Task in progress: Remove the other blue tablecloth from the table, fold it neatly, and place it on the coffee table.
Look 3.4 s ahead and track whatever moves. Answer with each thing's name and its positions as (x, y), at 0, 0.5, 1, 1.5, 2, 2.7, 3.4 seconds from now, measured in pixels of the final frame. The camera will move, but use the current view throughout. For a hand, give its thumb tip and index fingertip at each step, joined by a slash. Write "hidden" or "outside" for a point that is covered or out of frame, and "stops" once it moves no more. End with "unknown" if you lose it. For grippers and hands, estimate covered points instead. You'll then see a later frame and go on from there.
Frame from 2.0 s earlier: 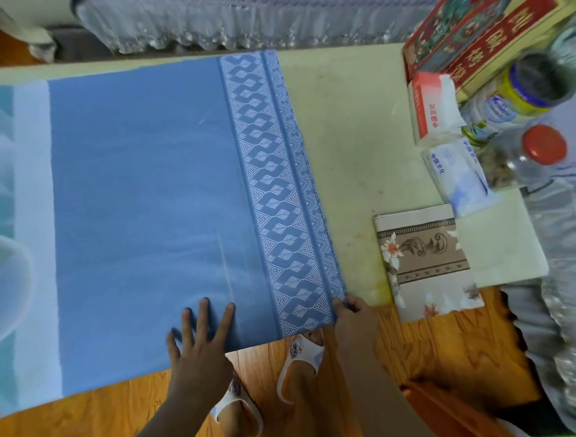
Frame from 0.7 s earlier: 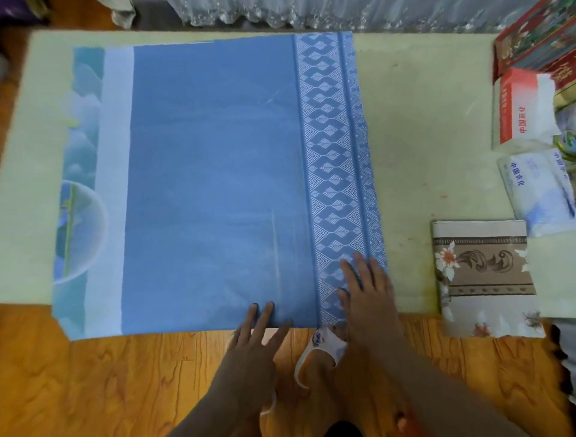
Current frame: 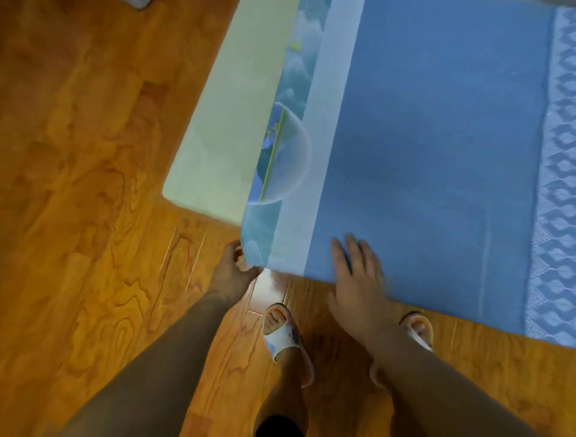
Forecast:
blue patterned tablecloth: (432, 140) (404, 143) (401, 155) (410, 148) (422, 138) (432, 149) (448, 135)
left hand: (262, 268)/(245, 245) (243, 251)/(227, 222) (239, 267)/(251, 245) (288, 258)/(293, 253) (305, 262)/(304, 255) (314, 275)/(315, 268) (298, 257)/(303, 253)
right hand: (333, 289)/(339, 244) (333, 293)/(337, 239) (336, 288)/(338, 240) (483, 322)/(469, 329) outside/(568, 332) outside outside

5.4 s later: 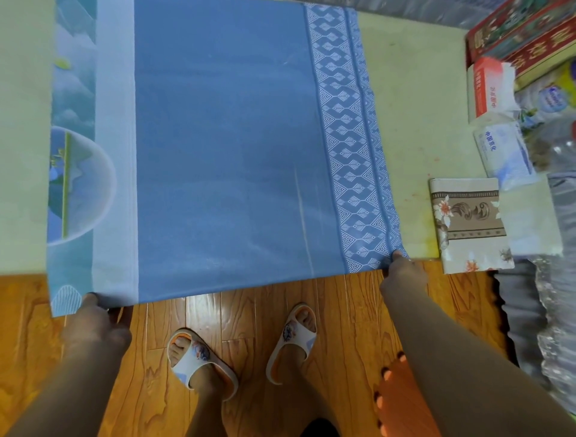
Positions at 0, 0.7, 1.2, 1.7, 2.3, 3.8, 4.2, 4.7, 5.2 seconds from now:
blue patterned tablecloth: (220, 140) (217, 134) (220, 134) (232, 130) (228, 131) (227, 145) (225, 143) (230, 128) (236, 137)
right hand: (400, 251)/(399, 258) (394, 253)/(398, 258) (390, 256)/(389, 263) (394, 252)/(389, 253) (395, 258)/(393, 262) (391, 222)/(397, 222) (401, 265)/(401, 270) (380, 247)/(379, 250) (382, 236)/(378, 238)

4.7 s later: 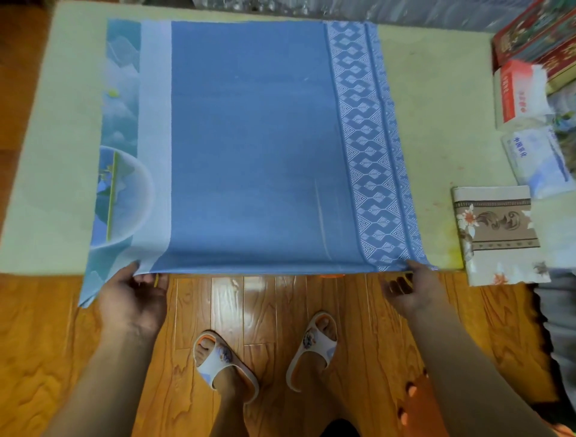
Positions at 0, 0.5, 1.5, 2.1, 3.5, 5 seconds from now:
blue patterned tablecloth: (250, 144) (255, 152) (237, 146) (252, 146) (268, 150) (265, 146)
left hand: (147, 261)/(134, 251) (104, 277)/(108, 269) outside (101, 153)/(103, 158) (267, 88)/(259, 93) (274, 95)/(265, 100)
right hand: (398, 257)/(397, 260) (399, 245)/(395, 247) (446, 139)/(445, 133) (251, 102)/(255, 93) (387, 109)/(385, 102) (364, 122)/(365, 116)

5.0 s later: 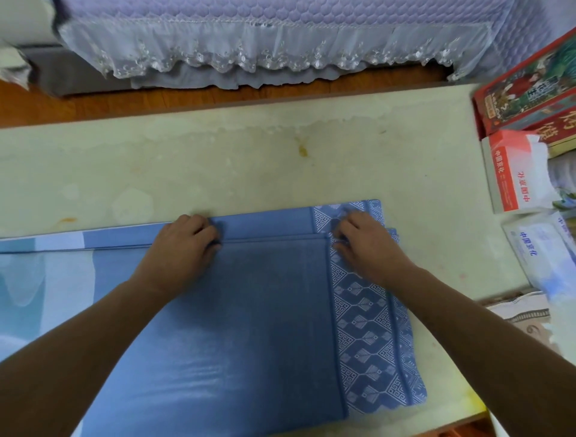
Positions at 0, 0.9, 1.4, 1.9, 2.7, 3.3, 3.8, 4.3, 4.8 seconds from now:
blue patterned tablecloth: (216, 324) (216, 324) (212, 323) (205, 318) (202, 325) (184, 328) (181, 326) (193, 326) (199, 319)
left hand: (215, 244)/(206, 244) (212, 242)/(212, 238) (200, 243)/(190, 244) (172, 225)/(168, 225) (60, 240)/(56, 241) (52, 239)/(55, 236) (96, 320)/(80, 282) (221, 278)/(213, 246) (224, 275)/(212, 241)
right hand: (340, 244)/(341, 236) (364, 234)/(362, 228) (356, 232)/(356, 232) (343, 207)/(343, 207) (207, 264)/(198, 231) (193, 254)/(197, 223) (174, 258)/(189, 225) (293, 226)/(308, 196) (254, 339)/(262, 301)

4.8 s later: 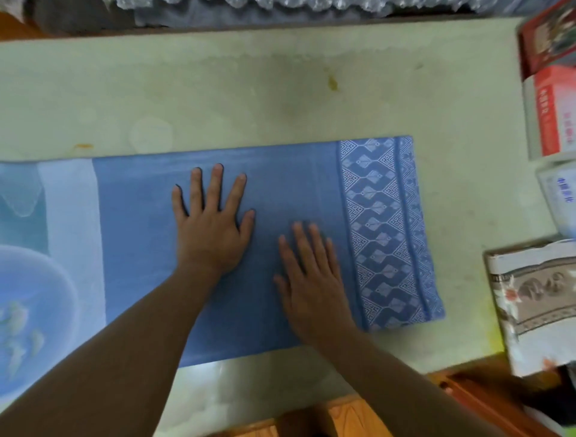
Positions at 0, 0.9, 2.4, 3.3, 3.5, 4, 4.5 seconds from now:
blue patterned tablecloth: (225, 252) (228, 254) (307, 254) (340, 243) (339, 242) (339, 241) (334, 238)
left hand: (249, 211)/(236, 175) (248, 310)/(247, 275) (460, 312)/(417, 222) (303, 287)/(281, 254) (303, 288)/(280, 254) (307, 288)/(283, 254) (309, 289)/(290, 254)
right hand: (281, 273)/(289, 237) (272, 281)/(289, 249) (383, 162)/(375, 153) (417, 159)/(414, 162) (416, 160)/(412, 160) (416, 139)/(415, 145) (355, 295)/(358, 258)

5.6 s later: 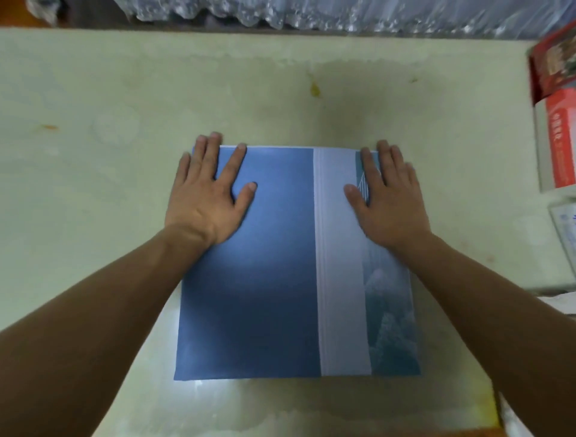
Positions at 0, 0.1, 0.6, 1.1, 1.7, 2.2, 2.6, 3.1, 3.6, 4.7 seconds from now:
blue patterned tablecloth: (299, 257) (300, 256) (300, 255) (292, 277) (274, 329) (274, 324) (275, 322) (274, 324) (273, 324) (269, 255)
left hand: (249, 181)/(236, 142) (252, 181)/(235, 143) (202, 311)/(204, 316) (187, 376)/(199, 338) (147, 386)/(181, 349) (157, 406)/(194, 355) (161, 378)/(200, 377) (169, 374)/(203, 370) (160, 395)/(214, 359) (156, 247)/(160, 263)
right hand: (348, 183)/(367, 149) (355, 185)/(374, 150) (363, 187)/(392, 155) (471, 354)/(410, 341) (374, 352)/(364, 320) (371, 356)/(363, 310) (369, 359)/(362, 309) (371, 359)/(363, 311) (375, 368)/(358, 315) (373, 256)/(373, 267)

